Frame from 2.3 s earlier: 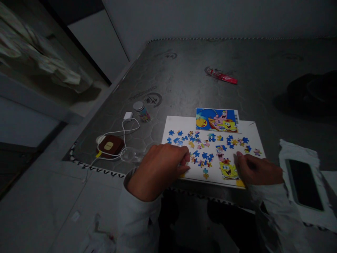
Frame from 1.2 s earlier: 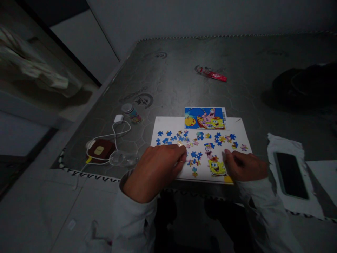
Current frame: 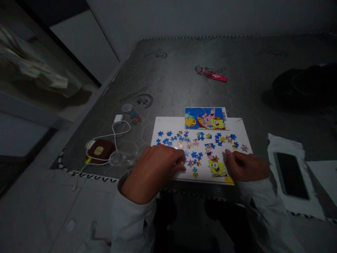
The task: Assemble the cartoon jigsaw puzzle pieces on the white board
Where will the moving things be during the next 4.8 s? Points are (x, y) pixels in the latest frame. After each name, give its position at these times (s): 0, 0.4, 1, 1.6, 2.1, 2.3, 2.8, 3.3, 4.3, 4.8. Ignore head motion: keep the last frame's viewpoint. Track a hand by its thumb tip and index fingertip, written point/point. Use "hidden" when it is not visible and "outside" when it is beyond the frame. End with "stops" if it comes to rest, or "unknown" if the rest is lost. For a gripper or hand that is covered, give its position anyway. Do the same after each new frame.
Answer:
left hand: (180, 166)/(181, 164) (179, 168)/(179, 162) (180, 169)/(179, 164) (179, 171)/(179, 166) (180, 174)/(178, 170) (177, 168)/(177, 171) (184, 161)/(180, 168) (182, 158)/(180, 160) (175, 157)/(180, 161) (179, 155)/(183, 159)

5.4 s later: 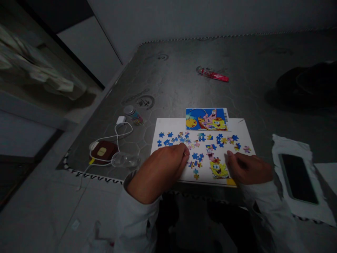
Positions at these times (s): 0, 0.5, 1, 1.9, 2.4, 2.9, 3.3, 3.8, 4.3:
left hand: (187, 154)/(184, 159) (183, 156)/(188, 155) (182, 159)/(185, 159) (185, 164)/(185, 168) (182, 169)/(184, 173) (178, 175)/(184, 176) (182, 176)/(181, 174) (181, 174)/(184, 170) (171, 171)/(171, 173)

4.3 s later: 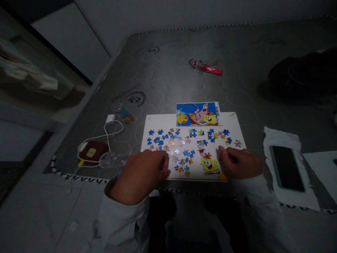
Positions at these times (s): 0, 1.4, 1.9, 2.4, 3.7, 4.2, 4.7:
pink and yellow jigsaw piece: (172, 143) (172, 143) (179, 144) (181, 143) (179, 143) (183, 143) (181, 143)
left hand: (162, 170)/(162, 171) (170, 158)/(170, 154) (181, 150)/(179, 147) (178, 146)/(177, 144) (176, 147)/(173, 148) (183, 147)/(179, 147) (181, 148)/(178, 148)

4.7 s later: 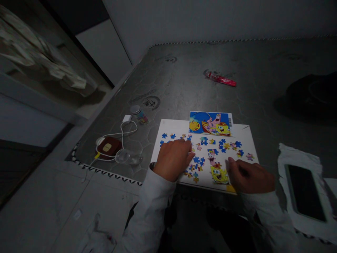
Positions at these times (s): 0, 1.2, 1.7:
left hand: (192, 154)/(188, 153) (185, 157)/(184, 153) (186, 159)/(187, 155)

